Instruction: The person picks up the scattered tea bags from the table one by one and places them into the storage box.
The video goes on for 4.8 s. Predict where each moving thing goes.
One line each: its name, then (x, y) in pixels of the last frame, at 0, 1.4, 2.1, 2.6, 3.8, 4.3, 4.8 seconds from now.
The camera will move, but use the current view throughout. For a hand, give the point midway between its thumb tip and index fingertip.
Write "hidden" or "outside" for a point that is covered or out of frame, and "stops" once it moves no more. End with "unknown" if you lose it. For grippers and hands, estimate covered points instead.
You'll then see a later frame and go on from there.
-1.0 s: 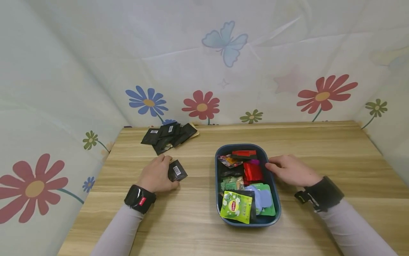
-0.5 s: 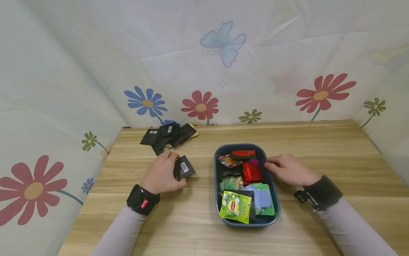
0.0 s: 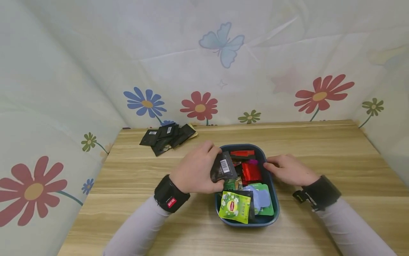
black tea bag with barcode: (223, 167) (232, 179) stops
black tea bag with barcode: (150, 137) (150, 137) (153, 134) (153, 134) (164, 131) (212, 138) (235, 144)
left hand: (224, 166) (198, 142) (157, 132) (156, 136) (167, 134) (212, 141) (234, 146)

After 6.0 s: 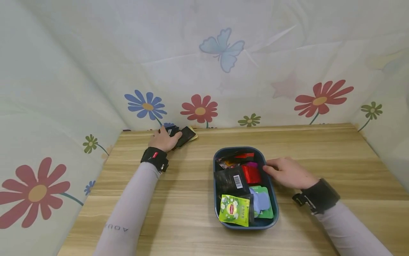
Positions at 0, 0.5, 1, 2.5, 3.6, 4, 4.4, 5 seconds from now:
black tea bag with barcode: hidden hidden (165, 132) (248, 173) (254, 207) stops
left hand: (176, 129) (169, 129) (170, 131) (252, 171) (196, 137) (176, 130) (173, 130) (172, 131)

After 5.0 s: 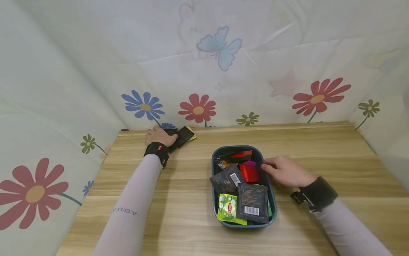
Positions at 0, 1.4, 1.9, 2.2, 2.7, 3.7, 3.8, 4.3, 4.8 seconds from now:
black tea bag with barcode: (169, 132) (245, 164) (250, 183) stops
black tea bag with barcode: (158, 143) (158, 143) (158, 143) (158, 143) (160, 142) (161, 142) (161, 142) (161, 144) (176, 138)
left hand: (171, 131) (246, 162) (251, 170) (229, 159) (184, 140) (166, 141) (165, 141) (165, 142) (181, 140)

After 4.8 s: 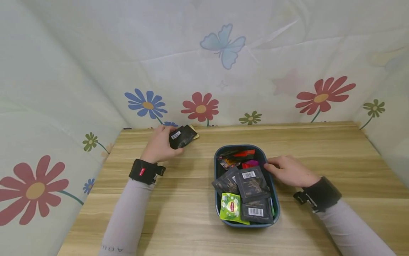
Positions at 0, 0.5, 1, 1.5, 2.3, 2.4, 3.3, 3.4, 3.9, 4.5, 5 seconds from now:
black tea bag with barcode: (178, 137) (213, 154) (230, 171) stops
red and black tea bag: (172, 135) (172, 135) (172, 135) (172, 135) (171, 135) (172, 135) (174, 136) (177, 138) (185, 146) (192, 143) (211, 148)
black tea bag with barcode: (190, 132) (190, 132) (190, 132) (190, 132) (190, 132) (190, 132) (188, 134) (191, 135) (201, 144) (204, 145) (204, 145)
pale yellow tea bag: (197, 135) (197, 135) (197, 135) (197, 135) (197, 135) (197, 135) (197, 135) (200, 136) (208, 143) stops
left hand: (184, 139) (216, 153) (236, 168) (215, 147) (176, 132) (176, 133) (181, 140) (184, 140) (190, 151) (194, 148) (213, 154)

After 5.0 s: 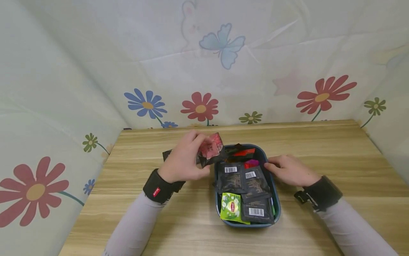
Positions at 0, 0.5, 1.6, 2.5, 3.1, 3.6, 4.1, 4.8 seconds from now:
red and black tea bag: (212, 148) (232, 173) (233, 189) stops
black tea bag with barcode: hidden (192, 153) (192, 153) (194, 153) (198, 147) (228, 154) (256, 186) (256, 186)
green and black tea bag: (167, 156) (167, 156) (167, 156) (167, 156) (167, 156) (167, 156) (167, 156) (175, 158)
left hand: (213, 154) (234, 177) (201, 148) (198, 153) (202, 148) (232, 153) (252, 157) (207, 150)

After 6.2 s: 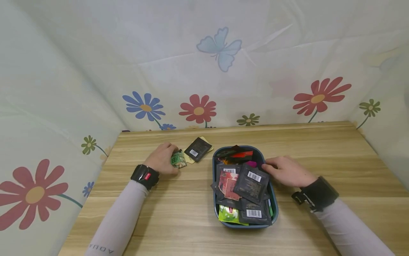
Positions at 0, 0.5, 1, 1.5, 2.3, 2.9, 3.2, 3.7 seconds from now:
green and black tea bag: (178, 160) (178, 159) (189, 153) (230, 157) (241, 165) stops
black tea bag with barcode: (198, 149) (198, 149) (198, 149) (198, 149) (198, 149) (204, 145) stops
left hand: (182, 159) (184, 159) (196, 152) (238, 156) (224, 146) (201, 143) (203, 146) (204, 147)

